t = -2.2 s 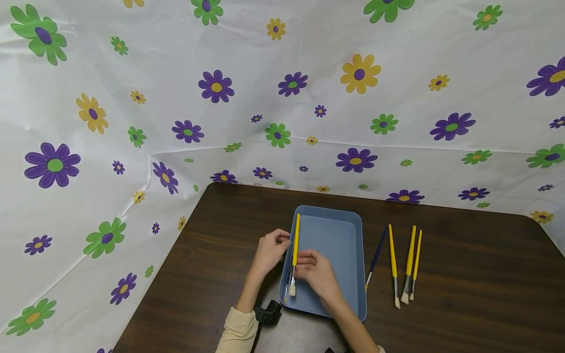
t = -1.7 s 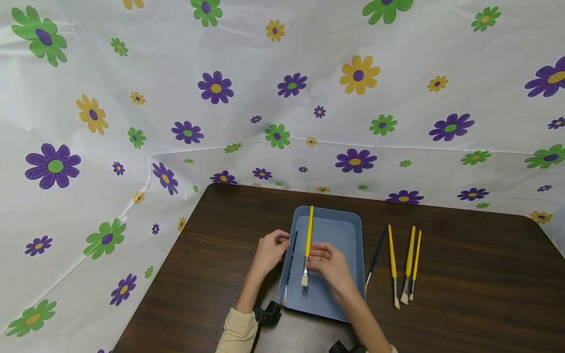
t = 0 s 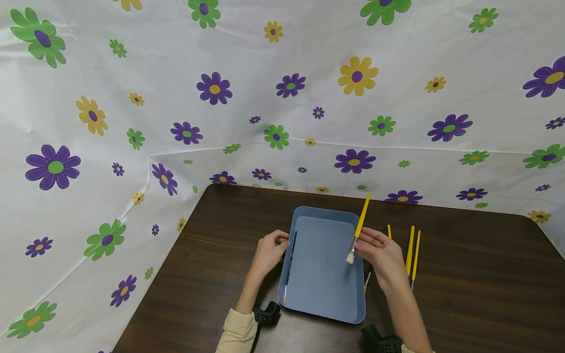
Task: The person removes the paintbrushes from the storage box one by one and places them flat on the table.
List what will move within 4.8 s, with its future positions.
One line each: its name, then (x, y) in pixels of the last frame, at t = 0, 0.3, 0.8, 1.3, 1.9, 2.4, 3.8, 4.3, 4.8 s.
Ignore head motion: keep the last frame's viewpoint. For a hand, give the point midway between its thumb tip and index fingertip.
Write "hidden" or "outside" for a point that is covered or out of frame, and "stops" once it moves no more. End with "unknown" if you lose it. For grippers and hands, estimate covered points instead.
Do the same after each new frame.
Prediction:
yellow-handled paintbrush: (359, 228) (371, 228) (380, 230) (390, 236) (393, 246) (397, 252) hidden hidden hidden
right hand: (364, 236) (376, 235) (388, 237) (400, 241) (406, 251) (408, 259) unknown

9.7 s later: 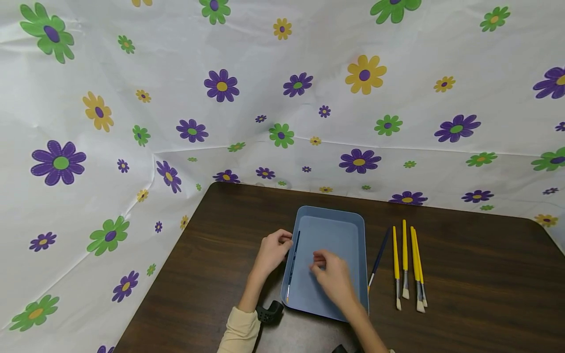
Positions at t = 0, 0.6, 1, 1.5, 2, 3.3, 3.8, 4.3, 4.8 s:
right hand: (316, 263) (306, 267) (302, 269) (296, 271) (294, 268) (294, 270) (295, 271) (294, 273) (302, 268)

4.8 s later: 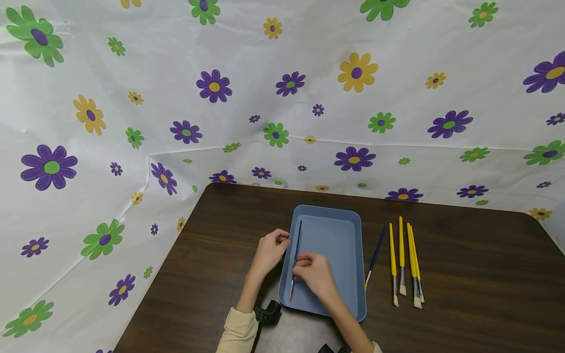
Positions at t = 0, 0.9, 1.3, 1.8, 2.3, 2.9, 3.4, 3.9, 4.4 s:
thin dark blue paintbrush: (296, 259) (316, 245) (329, 244) (341, 242) (358, 242) (387, 245) (399, 254) stops
right hand: (299, 267) (319, 252) (333, 246) (348, 242) (366, 240) (396, 244) (407, 254) stops

